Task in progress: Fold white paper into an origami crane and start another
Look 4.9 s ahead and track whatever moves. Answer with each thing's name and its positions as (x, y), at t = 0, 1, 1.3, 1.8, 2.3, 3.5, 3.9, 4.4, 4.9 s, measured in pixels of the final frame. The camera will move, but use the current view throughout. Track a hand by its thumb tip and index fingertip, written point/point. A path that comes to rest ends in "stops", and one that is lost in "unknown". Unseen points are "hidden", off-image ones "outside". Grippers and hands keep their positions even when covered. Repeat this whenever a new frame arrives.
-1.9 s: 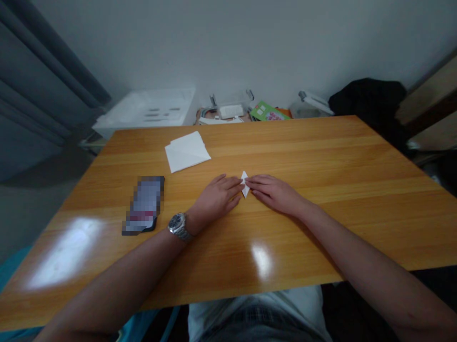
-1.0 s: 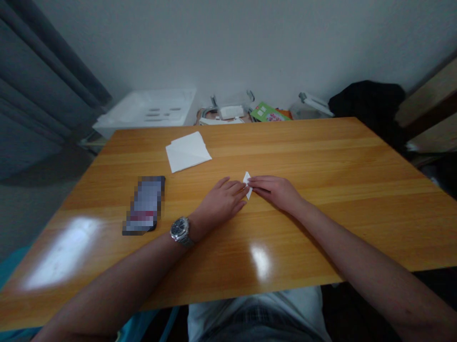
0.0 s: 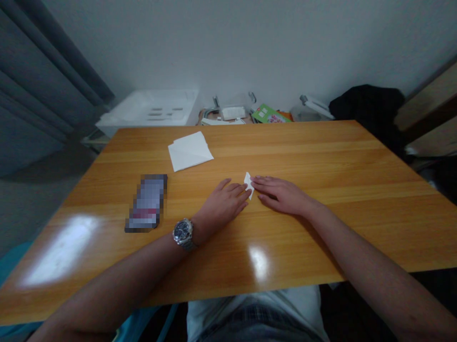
left hand: (247, 202)/(252, 193) (253, 204)/(252, 189) (247, 197)/(245, 187) (240, 191)/(239, 188) (239, 191)/(239, 188) (241, 193)/(241, 191) (240, 192)/(240, 193) (241, 191)/(239, 183) (241, 192)/(242, 184)
right hand: (261, 197)/(249, 186) (259, 195)/(248, 186) (252, 200)/(243, 189) (249, 190)/(245, 187) (248, 189)/(245, 188) (249, 184)/(245, 182) (244, 191)/(244, 187) stops

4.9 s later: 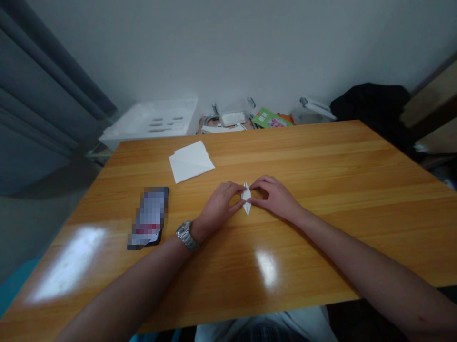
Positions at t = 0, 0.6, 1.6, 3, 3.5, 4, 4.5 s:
right hand: (248, 200)/(249, 190) (249, 201)/(250, 192) (250, 199)/(252, 199) (251, 204)/(250, 204) (253, 204)/(247, 204) (254, 202)/(249, 204) (257, 203)/(248, 203)

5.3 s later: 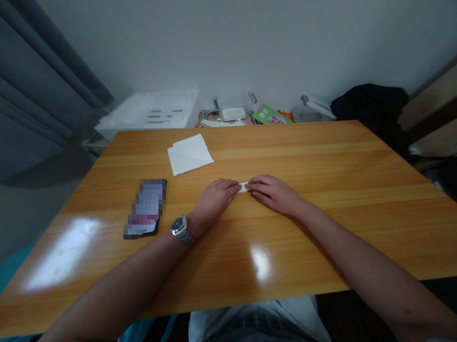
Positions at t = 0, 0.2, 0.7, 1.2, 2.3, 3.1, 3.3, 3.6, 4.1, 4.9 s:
left hand: (237, 194)/(242, 188) (237, 195)/(243, 189) (238, 195)/(243, 190) (237, 199)/(243, 192) (242, 206)/(244, 193) (243, 205)/(245, 196) (243, 203)/(244, 197) (243, 202)/(244, 196) (243, 201)/(242, 193) (240, 193)/(240, 193)

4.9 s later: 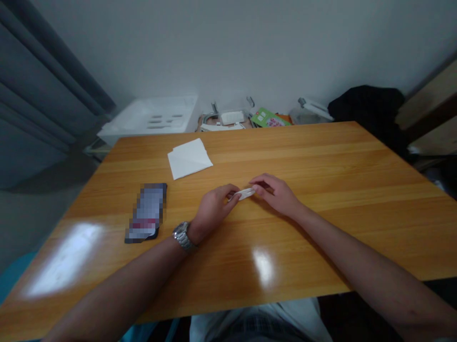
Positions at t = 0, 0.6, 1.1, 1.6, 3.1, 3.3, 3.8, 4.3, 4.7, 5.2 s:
white origami paper crane: (246, 193) (246, 190) (246, 198) (248, 200) (251, 199) (252, 200) (254, 200) (254, 200) (256, 199) (256, 197)
left hand: (240, 196)/(239, 195) (242, 194)/(239, 192) (241, 191)/(240, 189) (242, 192)/(240, 194) (240, 192)/(234, 187) (239, 193)/(236, 189) (241, 194)/(240, 192) (243, 196)/(240, 195) stops
right hand: (253, 188)/(250, 185) (246, 195)/(247, 192) (246, 199)/(248, 200) (243, 197)/(246, 197) (245, 196)/(244, 194) (246, 195)/(245, 194) (245, 197)/(244, 198) (245, 196)/(246, 198) (246, 195)/(247, 196) (247, 194)/(247, 193)

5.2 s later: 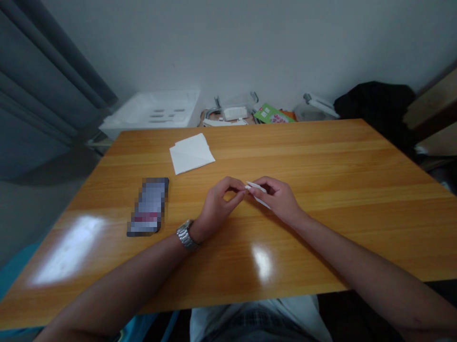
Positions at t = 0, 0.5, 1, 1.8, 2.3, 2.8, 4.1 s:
white origami paper crane: (258, 194) (258, 194) (258, 195) (258, 195) (258, 196) (258, 197) (249, 190)
left hand: (246, 192)/(244, 191) (247, 194)/(244, 193) (248, 193)/(244, 190) (248, 192)/(245, 192) (250, 193)/(246, 195) (248, 191)/(245, 193) (240, 182)/(238, 187)

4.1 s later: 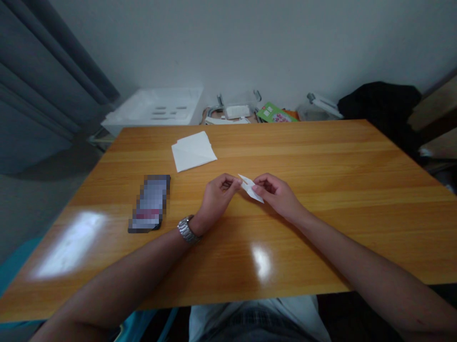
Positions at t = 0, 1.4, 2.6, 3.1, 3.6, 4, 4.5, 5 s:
right hand: (251, 188)/(253, 187) (255, 184)/(257, 185) (256, 185)/(256, 186) (256, 184)/(257, 187) (259, 182)/(260, 185) stops

